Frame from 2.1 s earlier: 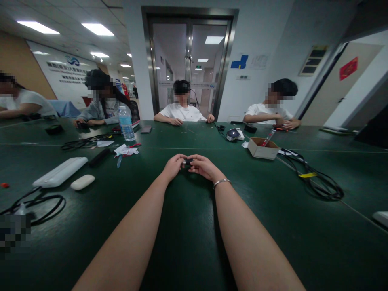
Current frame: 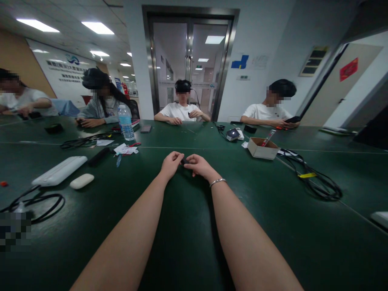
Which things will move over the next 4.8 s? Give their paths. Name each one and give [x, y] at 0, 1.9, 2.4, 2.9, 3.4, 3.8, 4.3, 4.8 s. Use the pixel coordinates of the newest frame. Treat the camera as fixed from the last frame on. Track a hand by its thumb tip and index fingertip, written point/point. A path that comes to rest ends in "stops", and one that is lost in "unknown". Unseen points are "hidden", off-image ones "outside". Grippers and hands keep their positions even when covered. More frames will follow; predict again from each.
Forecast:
small black part with a silver metal tip: [184, 162] [195, 162] [194, 163] [193, 163] stops
right hand: [184, 167]/[187, 161] [192, 168]/[192, 164] [191, 169]/[190, 161] unknown

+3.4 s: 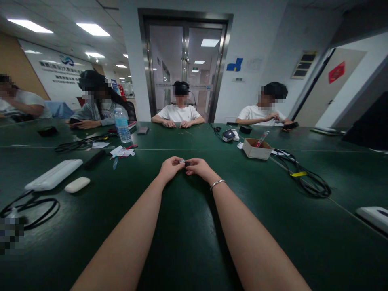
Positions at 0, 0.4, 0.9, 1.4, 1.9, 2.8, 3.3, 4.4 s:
left hand: [185, 164]/[184, 161] [186, 164]/[184, 163] [185, 163]/[184, 166] [182, 157]/[181, 170] [184, 160]/[182, 169] [186, 165]/[186, 164] [185, 165]/[185, 166] [182, 158]/[180, 169]
right hand: [185, 169]/[183, 164] [191, 162]/[189, 157] [190, 163]/[189, 159] [190, 166]/[189, 160] [190, 161]/[187, 163] stops

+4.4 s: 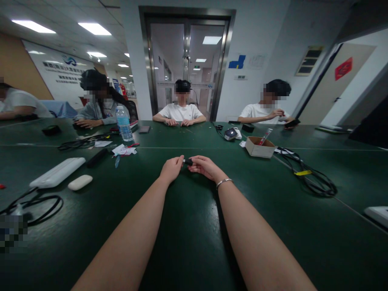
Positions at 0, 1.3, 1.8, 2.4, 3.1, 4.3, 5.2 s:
left hand: [184, 156]/[182, 167] [184, 160]/[185, 158] [186, 160]/[187, 158] [184, 160]/[186, 158] [183, 160]/[185, 158] stops

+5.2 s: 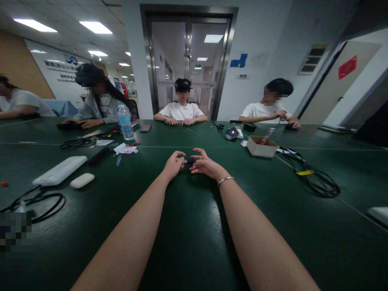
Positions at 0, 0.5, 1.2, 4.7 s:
right hand: [191, 162]/[194, 151] [191, 159]/[192, 156] [190, 162]/[189, 155] [246, 165]/[243, 164]

